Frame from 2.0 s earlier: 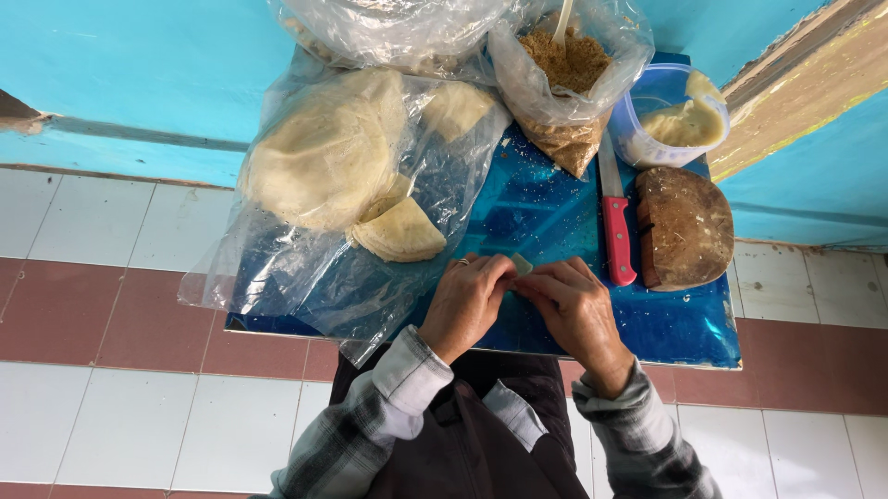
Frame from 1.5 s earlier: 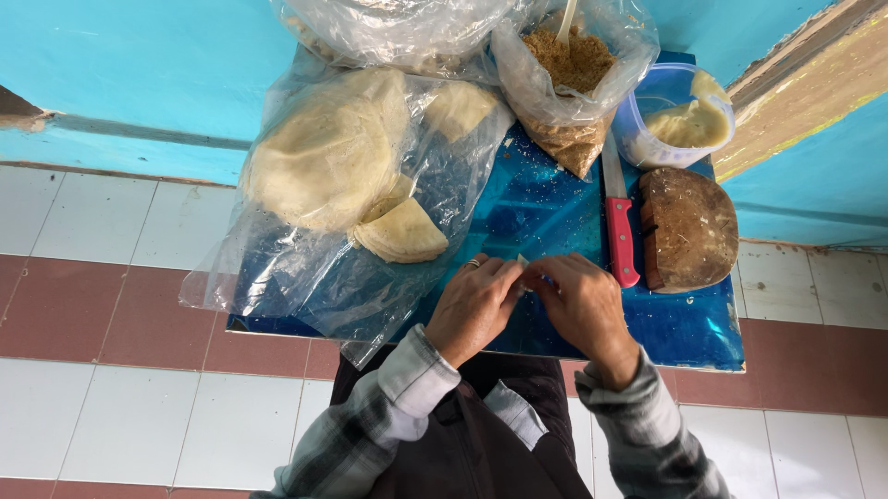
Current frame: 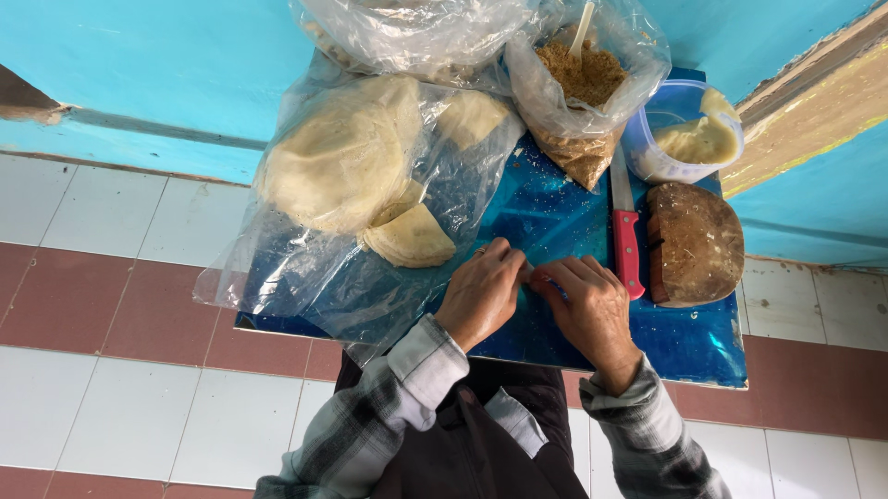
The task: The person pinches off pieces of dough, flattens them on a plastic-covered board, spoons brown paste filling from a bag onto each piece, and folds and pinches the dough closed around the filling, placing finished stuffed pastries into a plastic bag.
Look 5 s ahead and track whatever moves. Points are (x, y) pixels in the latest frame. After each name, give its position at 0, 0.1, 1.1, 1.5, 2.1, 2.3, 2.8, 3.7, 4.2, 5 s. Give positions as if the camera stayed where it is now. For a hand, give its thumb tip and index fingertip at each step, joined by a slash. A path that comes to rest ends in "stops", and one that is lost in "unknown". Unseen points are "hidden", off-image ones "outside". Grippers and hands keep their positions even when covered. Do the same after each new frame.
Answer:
thin pale dough wrapper: (527, 279) (526, 278) (459, 64) outside hidden hidden hidden hidden hidden hidden
thin pale dough wrapper: hidden hidden hidden hidden (425, 229) (430, 217) (528, 212) (524, 306) stops
left hand: (514, 278)/(516, 274) (520, 283)/(522, 271) (504, 239)/(503, 243) (505, 252)/(504, 253) (429, 297)/(425, 288) (437, 282)/(416, 244) (425, 290)/(416, 262) (486, 344)/(487, 337) (498, 348)/(500, 323) (493, 351)/(495, 327)
right hand: (538, 283)/(541, 273) (540, 278)/(541, 267) (537, 235)/(542, 224) outside (430, 234)/(425, 224) (438, 218)/(435, 210) (541, 236)/(536, 221) (640, 173)/(663, 160) (574, 302)/(536, 272) (565, 318)/(522, 300)

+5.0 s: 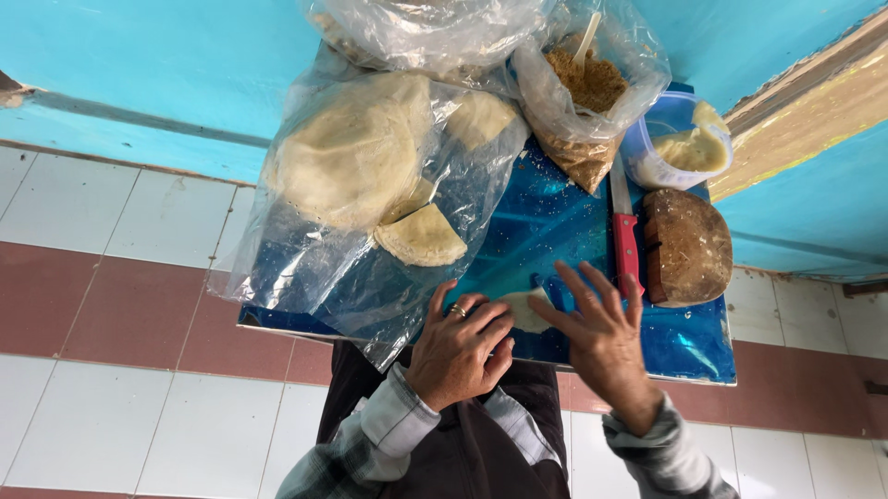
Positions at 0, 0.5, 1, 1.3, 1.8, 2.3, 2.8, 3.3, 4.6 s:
small white plastic spoon: hidden hidden hidden hidden hidden (631, 64) (600, 87) (587, 100) (636, 113)
left hand: (506, 345)/(508, 322) (507, 344)/(508, 323) (503, 343)/(504, 322) (512, 347)/(512, 319) (513, 348)/(514, 322) (507, 337)/(513, 311) (510, 333)/(513, 305) (499, 304)/(497, 287) (502, 304)/(492, 288)
right hand: (573, 314)/(534, 296) (551, 318)/(524, 285) (574, 317)/(537, 305) (561, 302)/(524, 295) (571, 279)/(531, 271) (622, 64)/(614, 53) (602, 95)/(610, 104) (597, 101)/(600, 100) (661, 115)/(647, 123)

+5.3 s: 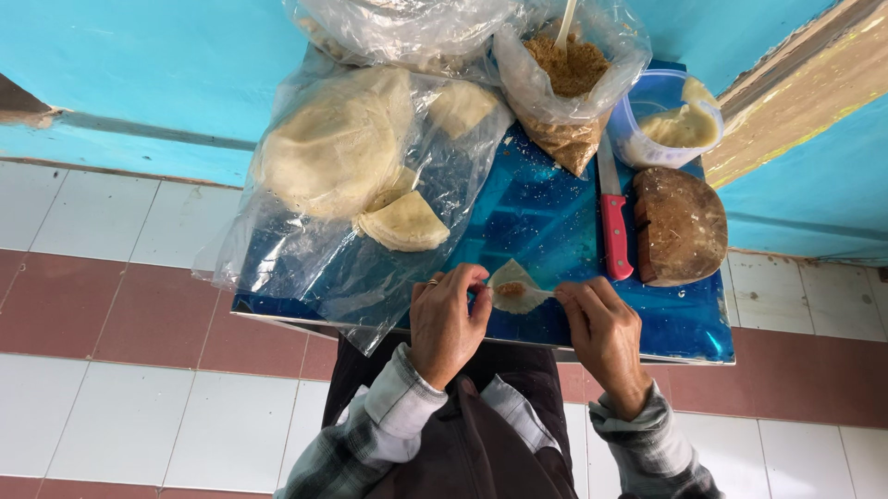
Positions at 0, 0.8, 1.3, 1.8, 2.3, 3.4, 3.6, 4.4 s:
thin pale dough wrapper: (513, 288) (513, 288) (516, 288) (506, 280) (506, 280) (509, 271) stops
left hand: (488, 292)/(482, 275) (496, 314)/(489, 264) (499, 295)/(487, 257) (494, 296)/(487, 248) (476, 285)/(482, 262) (489, 293)/(511, 259) (499, 292)/(507, 278) (499, 275)/(501, 261)
right hand: (564, 294)/(561, 290) (578, 293)/(575, 288) (577, 301)/(572, 293) (599, 73)/(592, 68) (536, 298)/(546, 289) (515, 305)/(518, 281) (516, 289)/(517, 270) (511, 289)/(514, 275)

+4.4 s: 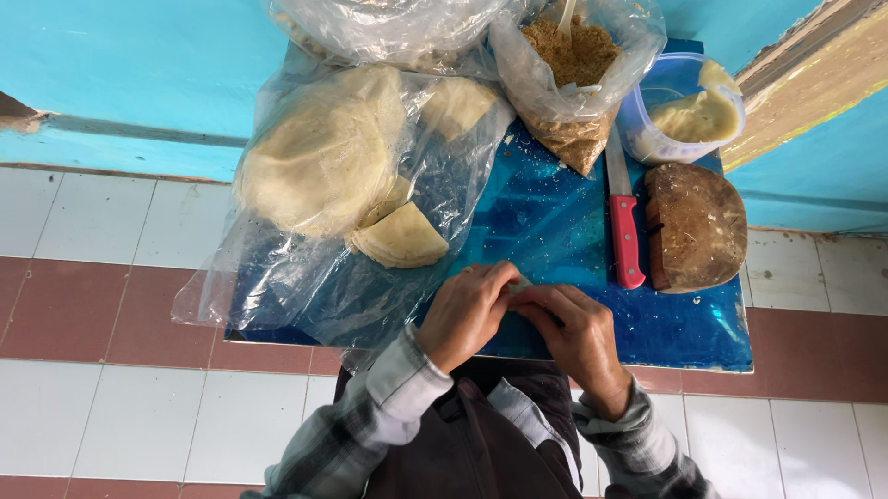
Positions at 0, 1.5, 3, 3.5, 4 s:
left hand: (509, 294)/(511, 282) (505, 292)/(512, 280) (417, 274)/(413, 256) (404, 283)/(402, 262) (403, 286)/(400, 257)
right hand: (522, 309)/(524, 295) (526, 284)/(528, 271) unknown

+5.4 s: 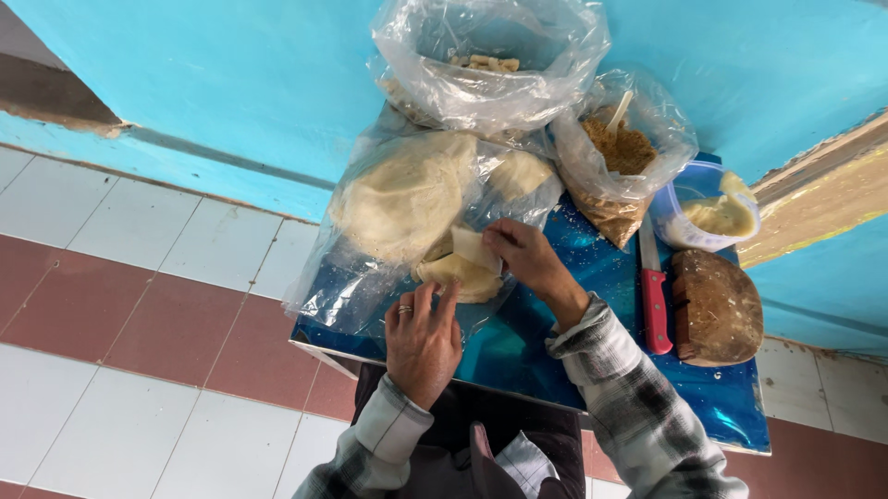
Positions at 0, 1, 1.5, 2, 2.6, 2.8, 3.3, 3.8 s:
thin pale dough wrapper: (476, 251) (550, 348) (553, 361) (584, 415) (549, 338) stops
left hand: (452, 320)/(454, 280) (518, 362)/(529, 341) (549, 361)/(544, 333) (579, 402)/(582, 384) (529, 361)/(541, 355) (524, 364)/(543, 350) (518, 370)/(539, 357) (522, 365)/(536, 341)
right hand: (487, 237)/(482, 240) (576, 384)/(583, 360) (583, 377)/(582, 368) (620, 384)/(595, 394) (594, 374)/(580, 352) (676, 284)/(682, 263) (671, 251)/(682, 230) (651, 316)/(623, 288)

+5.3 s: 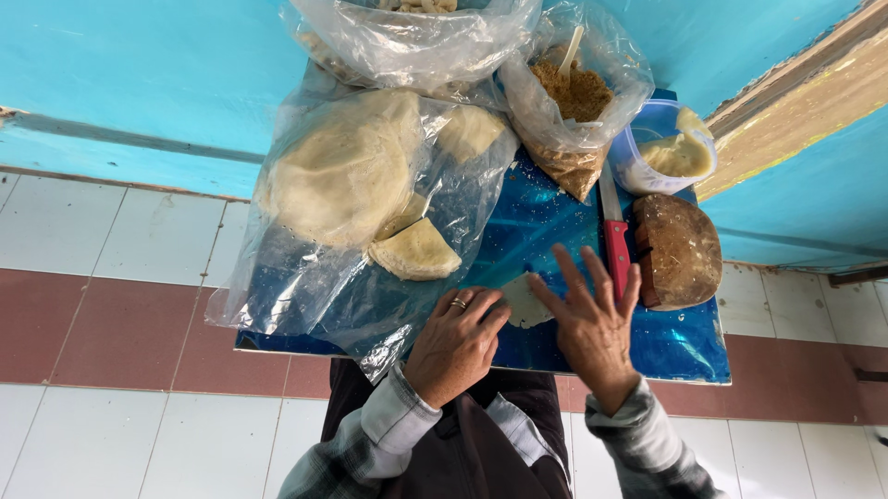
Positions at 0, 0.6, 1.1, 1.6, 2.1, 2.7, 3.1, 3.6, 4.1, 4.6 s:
small white plastic spoon: hidden hidden hidden (595, 110) (563, 105) (552, 100) (546, 101) (569, 91) (584, 97) hidden
left hand: (495, 334)/(504, 310) (494, 334)/(504, 311) (494, 333)/(503, 311) (490, 323)/(502, 300) (484, 317)/(495, 294) (479, 310)/(492, 287) stops
right hand: (571, 295)/(536, 275) (564, 288)/(533, 273) (567, 304)/(531, 289) (586, 117)/(586, 115) (565, 103)/(572, 100) (571, 97)/(572, 102) (553, 105)/(556, 113) (593, 84)/(581, 92) (602, 98)/(595, 103) (562, 108)/(555, 120)

